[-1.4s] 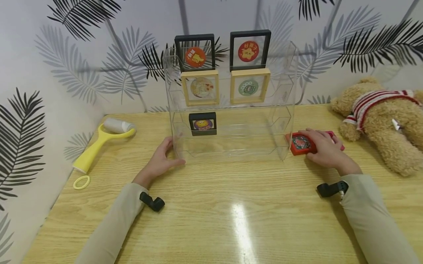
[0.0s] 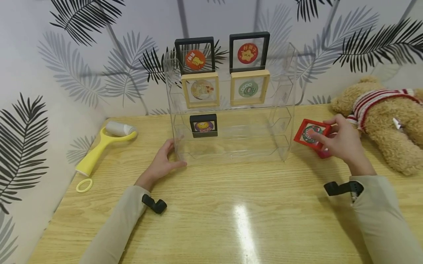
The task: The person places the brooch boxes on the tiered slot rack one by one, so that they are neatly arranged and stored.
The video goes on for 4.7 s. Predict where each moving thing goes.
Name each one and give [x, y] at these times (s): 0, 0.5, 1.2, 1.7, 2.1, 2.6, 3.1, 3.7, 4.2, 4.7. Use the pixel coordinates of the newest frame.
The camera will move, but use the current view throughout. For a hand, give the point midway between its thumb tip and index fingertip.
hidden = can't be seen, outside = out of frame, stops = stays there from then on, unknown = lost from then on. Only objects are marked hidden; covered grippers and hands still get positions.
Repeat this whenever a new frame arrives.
red brooch box: [312, 134] [318, 112] [255, 110] [245, 122] stops
pink brooch box: [324, 152] [324, 152] [324, 152] [324, 152] [324, 152] [324, 152] [329, 145] [324, 139] [326, 126] [305, 133]
right hand: [310, 129] [327, 105] [258, 106] [250, 115] [272, 108] [307, 122] [322, 144] [316, 142] [320, 128] [304, 126]

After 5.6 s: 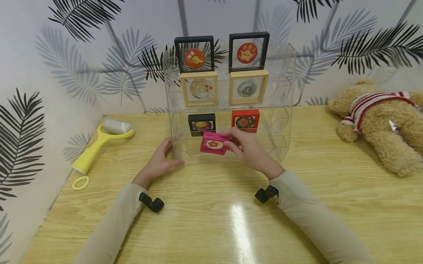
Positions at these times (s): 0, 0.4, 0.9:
pink brooch box: [214, 144] [204, 152] [202, 151]
right hand: [222, 140] [210, 146] [217, 139]

